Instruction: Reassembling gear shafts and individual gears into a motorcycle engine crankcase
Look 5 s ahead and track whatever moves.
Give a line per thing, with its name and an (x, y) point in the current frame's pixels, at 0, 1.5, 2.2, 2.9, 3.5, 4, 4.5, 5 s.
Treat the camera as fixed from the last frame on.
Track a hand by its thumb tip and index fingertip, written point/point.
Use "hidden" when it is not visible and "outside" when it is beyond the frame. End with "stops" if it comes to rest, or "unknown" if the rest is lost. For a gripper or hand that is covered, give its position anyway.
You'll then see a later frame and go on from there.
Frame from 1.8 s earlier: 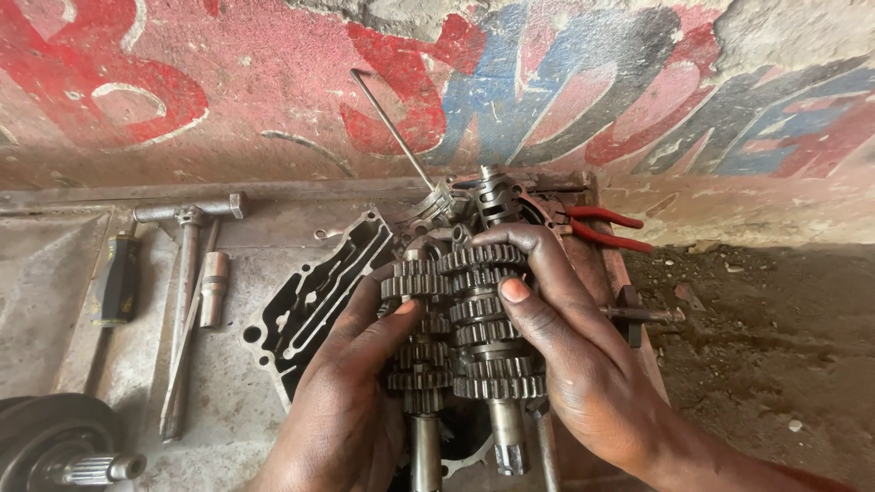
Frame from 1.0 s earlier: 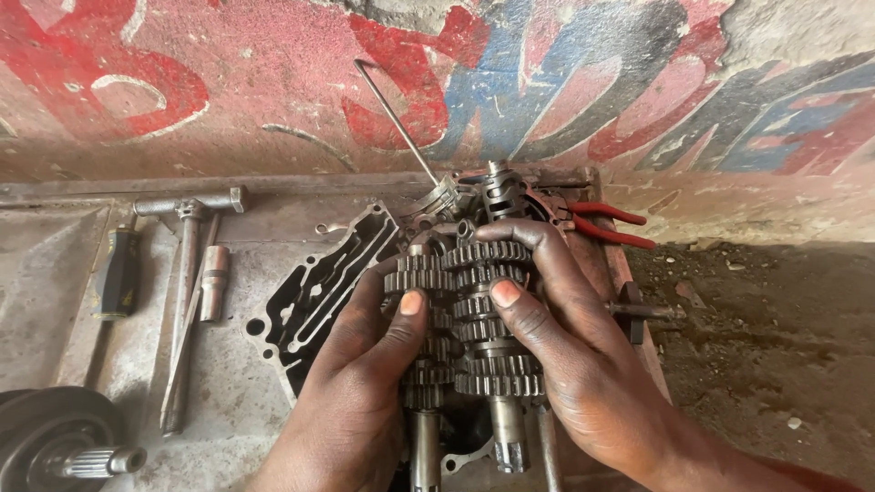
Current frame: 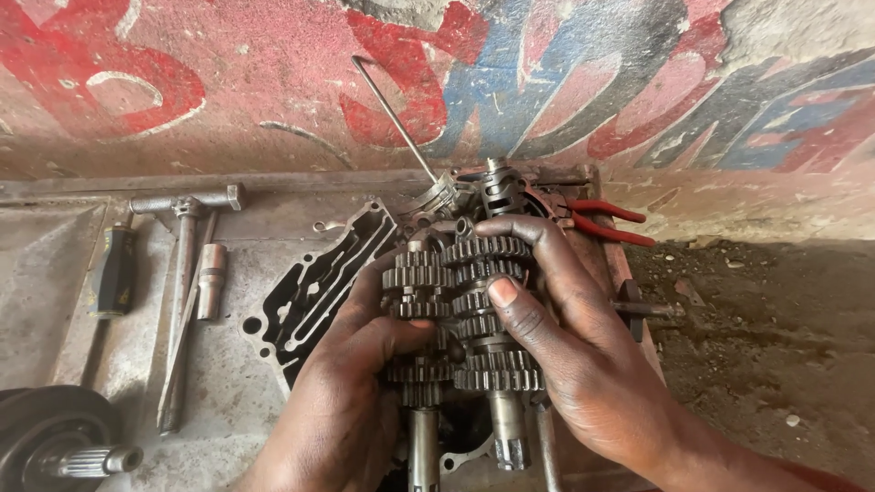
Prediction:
left hand: (429, 328)/(437, 247) (443, 379)/(459, 243) (448, 377)/(456, 251) (438, 367)/(454, 250) (451, 323)/(443, 247) (459, 317)/(437, 244) (469, 299)/(449, 233) (454, 315)/(439, 255)
right hand: (501, 289)/(476, 240) (485, 331)/(488, 196) (486, 338)/(488, 189) (508, 329)/(487, 203) (506, 326)/(484, 186) (517, 355)/(486, 188) (510, 363)/(477, 197) (514, 363)/(482, 192)

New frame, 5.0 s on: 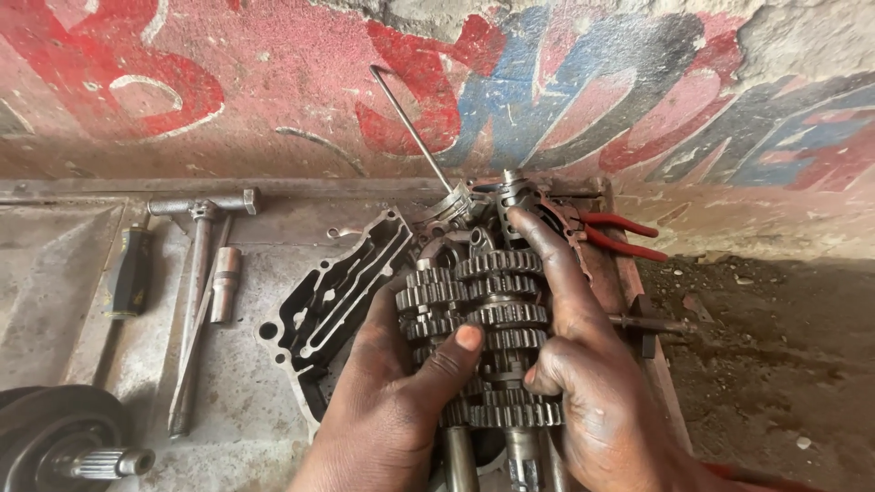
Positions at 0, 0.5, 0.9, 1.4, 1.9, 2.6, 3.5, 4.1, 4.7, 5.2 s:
gear shaft with large gears: (511, 348) (518, 347) (534, 345) (536, 345) (537, 352) (534, 348) (530, 344) (527, 347) (522, 344) (521, 337)
left hand: (473, 326)/(456, 265) (480, 391)/(458, 254) (494, 407)/(472, 236) (520, 407)/(468, 233) (482, 411)/(468, 237) (480, 401)/(464, 237) (473, 344)/(454, 246) (470, 342)/(453, 254) stops
right hand: (536, 377)/(504, 203) (541, 370)/(512, 202) (564, 374)/(524, 195) (571, 374)/(520, 200) (575, 370)/(532, 246) (574, 370)/(526, 243) (565, 369)/(525, 248) (549, 354)/(519, 249) (537, 355)/(506, 262) (526, 346)/(504, 228)

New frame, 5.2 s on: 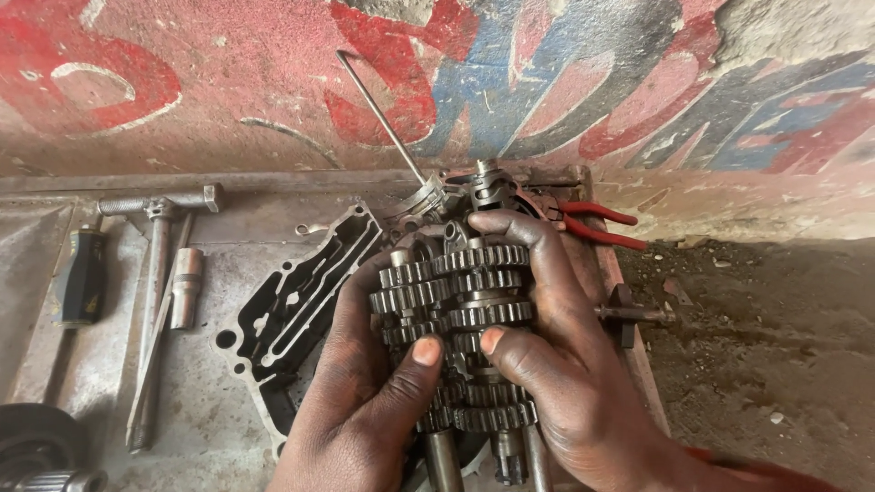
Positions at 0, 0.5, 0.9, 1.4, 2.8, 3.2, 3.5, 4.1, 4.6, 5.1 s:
gear shaft with small gears: (421, 353) (419, 350) (417, 345) (419, 345) (421, 345) (424, 345) (423, 345) (424, 348) (414, 356) (392, 345)
gear shaft with large gears: (489, 339) (489, 338) (485, 333) (485, 332) (489, 330) (492, 330) (491, 330) (491, 331) (480, 339) (455, 320)
left hand: (434, 342)/(415, 252) (431, 338)/(416, 252) (426, 329)/(411, 249) (428, 403)/(429, 248) (445, 408)/(442, 230) (447, 405)/(439, 231) (446, 402)/(442, 235) (452, 405)/(448, 234) (510, 405)/(420, 269) (460, 361)/(417, 265)
right hand: (494, 349)/(471, 223) (507, 350)/(469, 233) (481, 335)/(464, 218) (508, 323)/(464, 221) (517, 276)/(472, 232) (520, 272)/(473, 235) (520, 269)/(471, 237) (522, 262)/(473, 241) (525, 261)/(468, 237) (473, 370)/(454, 198)

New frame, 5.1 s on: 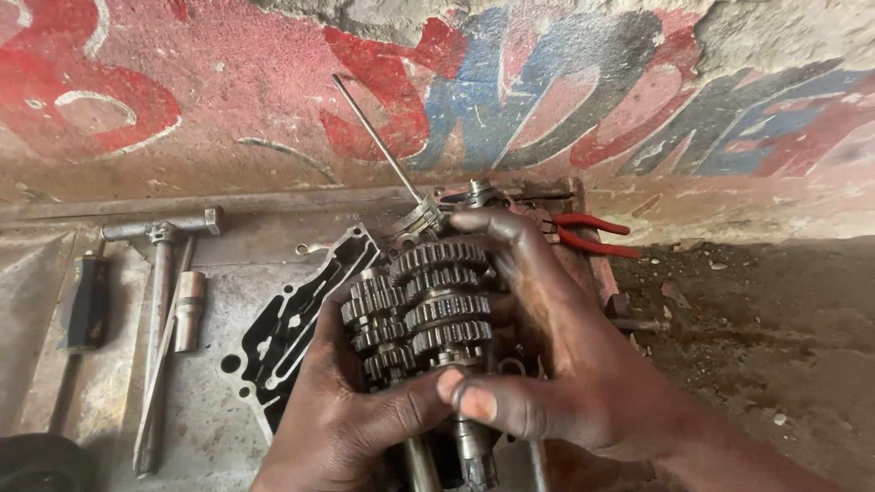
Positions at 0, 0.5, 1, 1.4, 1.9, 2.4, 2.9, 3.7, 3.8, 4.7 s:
gear shaft with small gears: (391, 364) (380, 361) (392, 360) (389, 361) (389, 362) (394, 360) (393, 363) (391, 371) (390, 370) (380, 378)
gear shaft with large gears: (451, 339) (445, 342) (455, 342) (455, 348) (454, 353) (459, 355) (459, 356) (454, 364) (454, 363) (446, 364)
left hand: (457, 379)/(414, 283) (446, 381)/(406, 267) (390, 350)/(367, 281) (378, 361)/(392, 275) (384, 368)/(397, 275) (400, 383)/(407, 268) (388, 331)/(412, 258) (377, 280)/(455, 251) (373, 281)/(446, 251) (347, 277)/(439, 271)
right hand: (467, 392)/(446, 222) (450, 464)/(425, 240) (458, 431)/(427, 252) (452, 431)/(418, 257) (426, 427)/(419, 263) (426, 429)/(412, 274) (420, 427)/(410, 268) (418, 441)/(400, 270) (421, 443)/(400, 269) (394, 456)/(420, 260)

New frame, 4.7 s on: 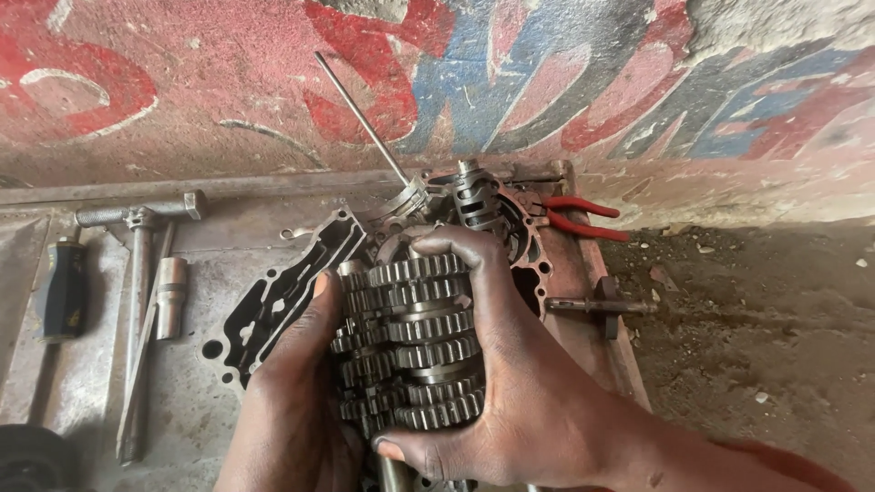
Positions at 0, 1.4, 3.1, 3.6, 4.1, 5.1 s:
gear shaft with small gears: (369, 366) (386, 377) (367, 387) (363, 387) (370, 369) (377, 358)
gear shaft with large gears: (436, 351) (446, 356) (476, 362) (470, 368) (455, 356) (449, 344)
left hand: (333, 264)/(428, 257) (391, 212)/(442, 205) (300, 367)/(303, 311) (306, 407)/(314, 319) (302, 274)/(408, 238) outside
right hand: (384, 445)/(408, 245) (428, 423)/(430, 228) (503, 468)/(461, 265) (506, 474)/(462, 268) (456, 460)/(431, 264) (458, 441)/(425, 248)

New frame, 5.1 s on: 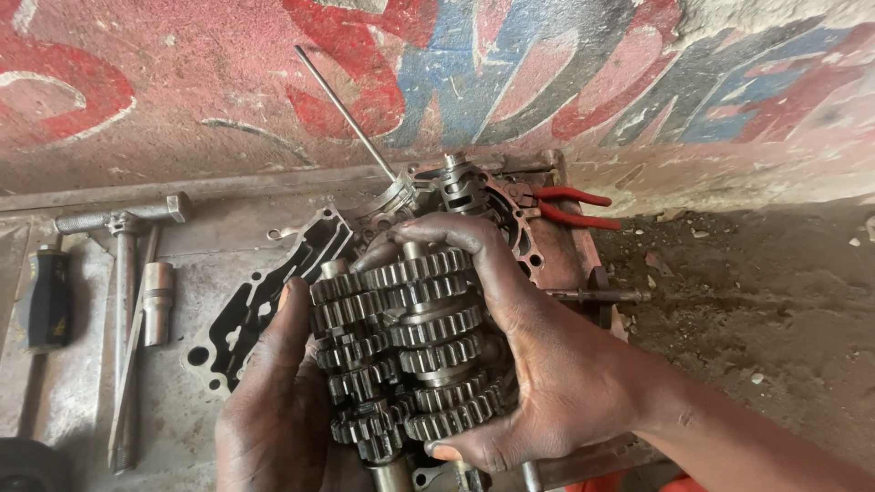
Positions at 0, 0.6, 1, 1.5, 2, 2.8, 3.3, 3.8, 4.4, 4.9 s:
gear shaft with small gears: (361, 372) (359, 370) (361, 370) (349, 369) (358, 362) (354, 359) (349, 357) (328, 357) (345, 365) (304, 328)
gear shaft with large gears: (439, 350) (438, 348) (437, 347) (427, 347) (425, 331) (417, 327) (411, 322) (398, 312) (411, 290) (452, 258)
left hand: outside (236, 43)/outside (254, 117)/(403, 21) (277, 173)/(398, 66) (309, 245)/(399, 144) (352, 283)/(423, 163) (359, 303)/(440, 195) (346, 300)/(416, 266) (377, 323)/(347, 228) (333, 299)/(321, 212)
right hand: (451, 449)/(411, 251) (447, 451)/(401, 252) (437, 456)/(390, 247) (460, 439)/(400, 231) (476, 378)/(421, 217) (464, 368)/(405, 211) (453, 380)/(395, 208) (455, 361)/(433, 211) (401, 331)/(403, 228) (459, 291)/(412, 230)

